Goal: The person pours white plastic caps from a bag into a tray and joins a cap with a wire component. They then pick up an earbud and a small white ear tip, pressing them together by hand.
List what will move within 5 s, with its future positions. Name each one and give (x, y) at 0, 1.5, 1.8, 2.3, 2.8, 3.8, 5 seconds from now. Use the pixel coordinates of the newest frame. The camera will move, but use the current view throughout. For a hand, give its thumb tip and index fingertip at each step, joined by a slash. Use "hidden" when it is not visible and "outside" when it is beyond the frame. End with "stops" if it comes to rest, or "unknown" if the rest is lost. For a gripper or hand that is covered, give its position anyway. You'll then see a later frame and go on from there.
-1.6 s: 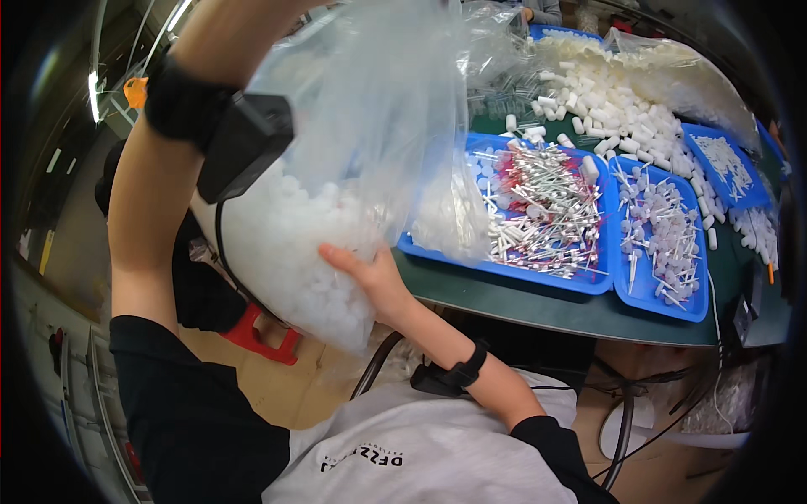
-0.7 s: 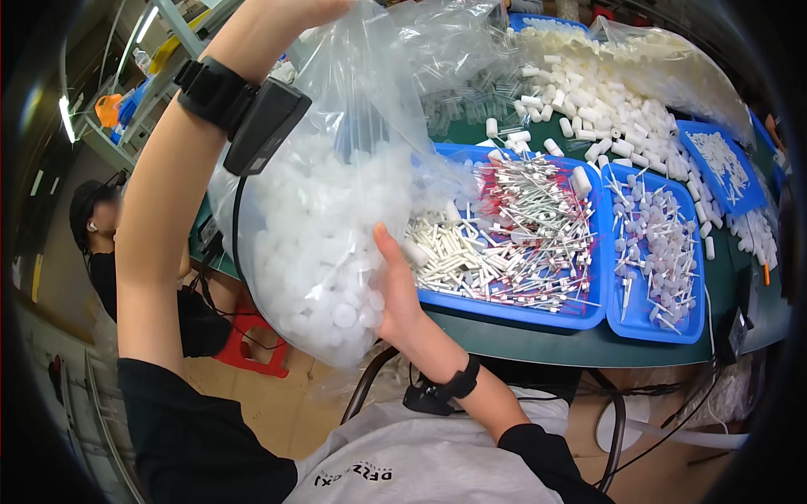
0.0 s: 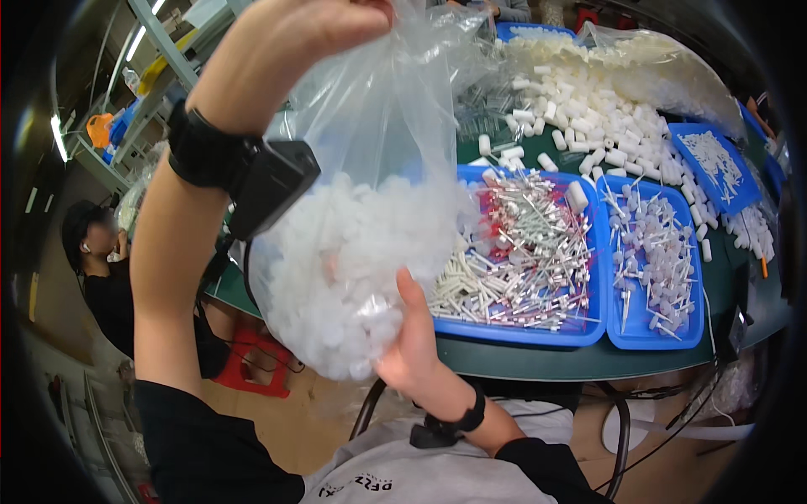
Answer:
clear plastic bag of white caps: (359, 220) (355, 248) (344, 245) (336, 241) (348, 249) (331, 250) (315, 244)
left hand: outside (265, 286)/(310, 269) (249, 333)/(289, 315) (245, 307)/(286, 293) (262, 289)/(304, 274) (239, 266)/(281, 252) (234, 258)/(273, 244)
right hand: (404, 264)/(345, 256) (427, 270)/(364, 254) (372, 292)/(335, 271) (337, 268)/(341, 250) (476, 255)/(385, 246) (403, 233)/(362, 218) (403, 196)/(351, 192)

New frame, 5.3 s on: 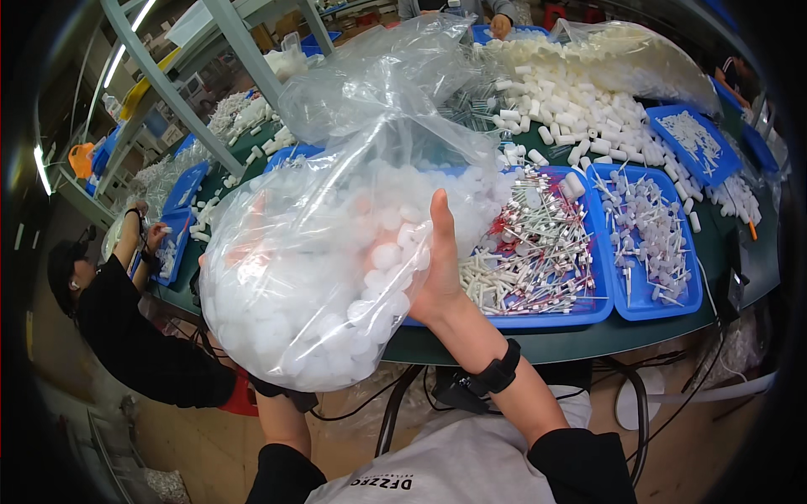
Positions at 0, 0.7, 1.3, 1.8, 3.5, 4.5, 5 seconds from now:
clear plastic bag of white caps: (338, 252) (328, 235) (326, 236) (332, 232) (354, 248) (362, 239) (349, 252)
left hand: (254, 269)/(291, 254) (270, 263)/(306, 247) (278, 269)/(311, 253) (291, 268)/(323, 253) (281, 227)/(299, 222) (362, 273)/(329, 248) (294, 269)/(294, 254)
right hand: (451, 189)/(372, 201) (403, 141)/(341, 165) (395, 133)/(326, 150) (402, 136)/(335, 145) (367, 244)/(399, 213) (500, 219)/(511, 220) (429, 203)/(432, 195)

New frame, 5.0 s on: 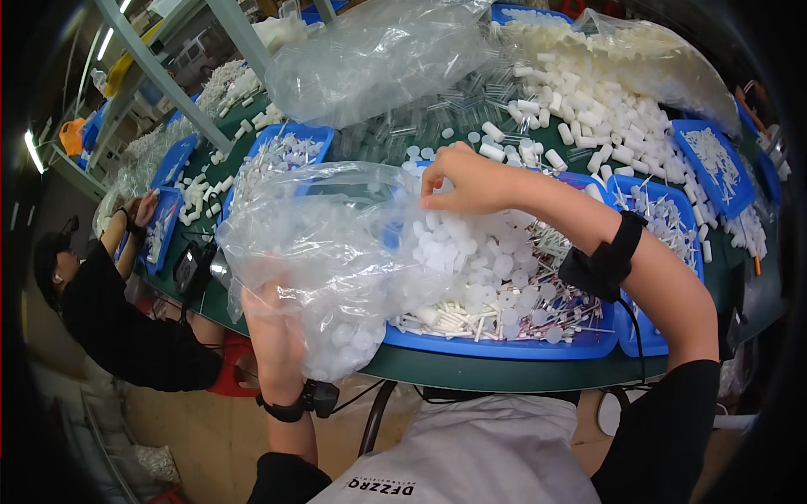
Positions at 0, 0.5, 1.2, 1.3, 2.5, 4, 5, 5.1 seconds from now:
clear plastic bag of white caps: (334, 258) (337, 275) (351, 255) (351, 252) (338, 262) (333, 264) (308, 279) (244, 244)
left hand: (273, 279)/(273, 259) (275, 256)/(280, 237) (289, 267)/(281, 240) (289, 269)/(280, 242) (314, 272)/(311, 261) (280, 259)/(258, 223) (300, 234)/(270, 166) (186, 180)/(198, 153)
right hand: (429, 205)/(432, 194) (433, 181)/(442, 183) (475, 151)/(484, 140) (475, 158)/(482, 147) (430, 288)/(422, 260) (469, 139)/(457, 134) (179, 257)/(158, 223) (217, 164)/(166, 94)

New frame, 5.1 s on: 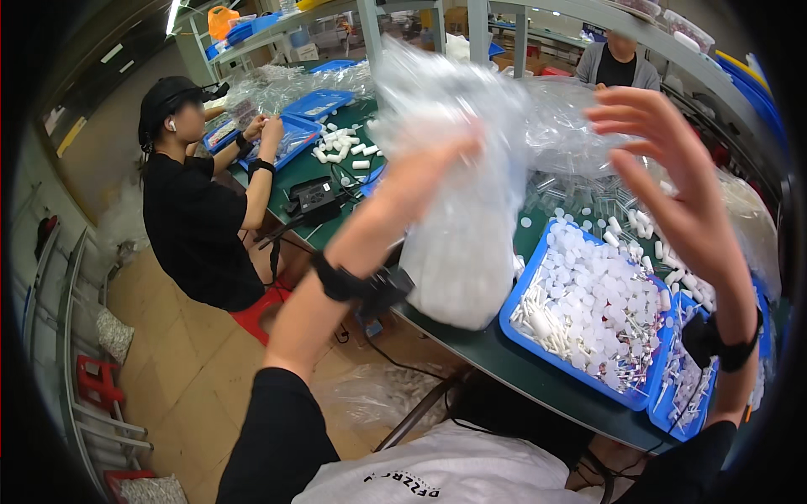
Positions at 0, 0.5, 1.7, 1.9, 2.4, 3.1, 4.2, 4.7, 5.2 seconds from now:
clear plastic bag of white caps: (456, 202) (347, 70) (361, 105) stops
round translucent white cap: hidden hidden hidden hidden (597, 359) (611, 370) (596, 369) (602, 366) (603, 372)
wire component with white head and red lead: hidden hidden hidden hidden (607, 369) (637, 367) (641, 381) (621, 388) (627, 382)
left hand: (474, 127)/(477, 115) outside (575, 366)/(579, 350) (589, 356)/(592, 344) (594, 367)/(604, 350) (603, 380)/(615, 360) (593, 371)/(606, 360) (595, 368)/(606, 352) (599, 372)/(604, 360)
right hand: (618, 160)/(604, 105) (735, 328)/(736, 300) (608, 432)/(612, 425) (618, 388)/(627, 377) (611, 381)/(615, 370) (645, 372)/(647, 366) (643, 392)/(651, 380) (624, 399)/(633, 384) (628, 394)/(639, 379)

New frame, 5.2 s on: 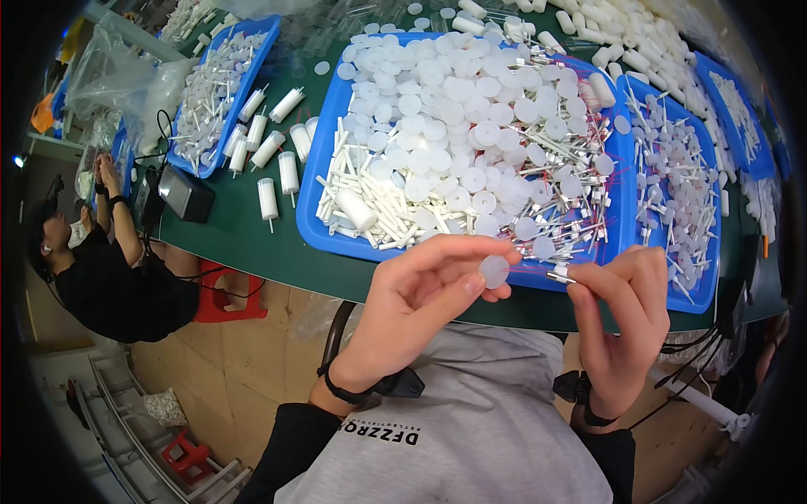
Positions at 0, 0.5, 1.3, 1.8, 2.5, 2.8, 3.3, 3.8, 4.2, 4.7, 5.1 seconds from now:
round translucent white cap: (494, 271) (492, 272) (500, 314) (409, 352) (322, 230) (384, 260) (374, 244) (405, 260) (411, 261) (423, 275) (439, 291)
wire component with white head and red lead: (559, 273) (544, 292) (521, 314) (433, 355) (336, 228) (400, 258) (392, 238) (425, 261) (431, 260) (441, 277) (455, 297)
small white tube sleeve: hidden hidden hidden hidden hidden (441, 224) (501, 255) (523, 269) (524, 279) (533, 288) (536, 299)
left hand: (478, 279)/(497, 243) (483, 285)/(496, 246) (494, 342)/(501, 297) (395, 371)/(403, 347) (322, 248)/(323, 212) (381, 280)/(387, 240) (376, 255)/(371, 213) (403, 273)/(403, 231) (411, 274)/(416, 236) (420, 266)/(432, 249) (436, 270)/(453, 271)
right hand: (569, 291)/(580, 269) (559, 305)/(567, 281) (515, 326)/(526, 312) (444, 374)/(433, 347) (462, 244)/(455, 222) (457, 234)/(467, 227) (513, 268)/(517, 249) (535, 281)/(546, 266) (535, 291)/(547, 278) (554, 315)/(557, 283) (553, 317)/(555, 297)

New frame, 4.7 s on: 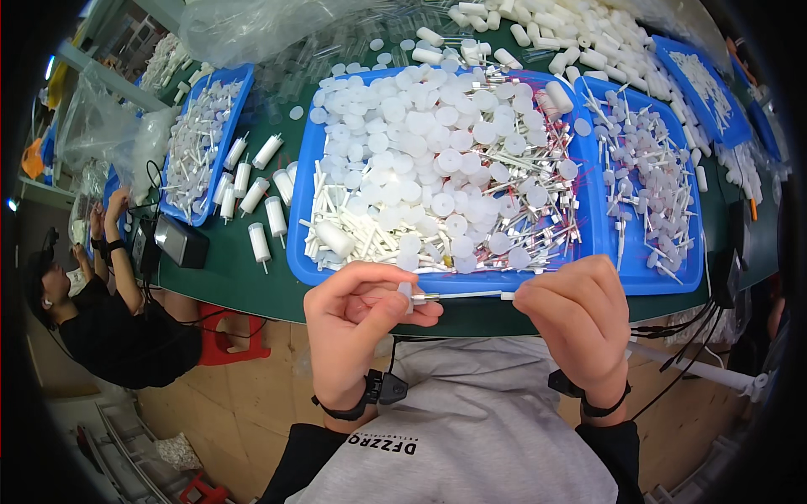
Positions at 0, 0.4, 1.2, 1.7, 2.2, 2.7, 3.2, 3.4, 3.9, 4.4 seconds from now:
round translucent white cap: (405, 297) (421, 310) (437, 312) (477, 321) (491, 327) hidden hidden hidden hidden hidden
wire component with white head and red lead: (421, 297) (437, 314) (452, 315) (492, 319) (506, 328) hidden hidden hidden hidden hidden
small white tube sleeve: (508, 296) (513, 306) (509, 310) (511, 316) (519, 328) hidden hidden hidden hidden hidden
round translucent white cap: hidden hidden hidden hidden hidden hidden (484, 263) (463, 257) (427, 276) (464, 283)
left hand: (401, 290)/(411, 273) (416, 292)/(432, 290) (435, 284)/(447, 298) (486, 337)/(489, 291) (498, 347)/(505, 300) (431, 264)/(440, 235) (471, 279)/(488, 240) (459, 278)/(467, 234) (442, 294)/(427, 255) (466, 303)/(465, 261)
right hand: (534, 318)/(529, 288) (533, 321)/(529, 302) (530, 321)/(530, 302) (521, 319)/(529, 306) (531, 340)/(530, 317) (584, 280)/(586, 264) (487, 273)/(503, 261) (530, 248)/(538, 231) (582, 211)/(583, 193) (564, 200)/(564, 189)

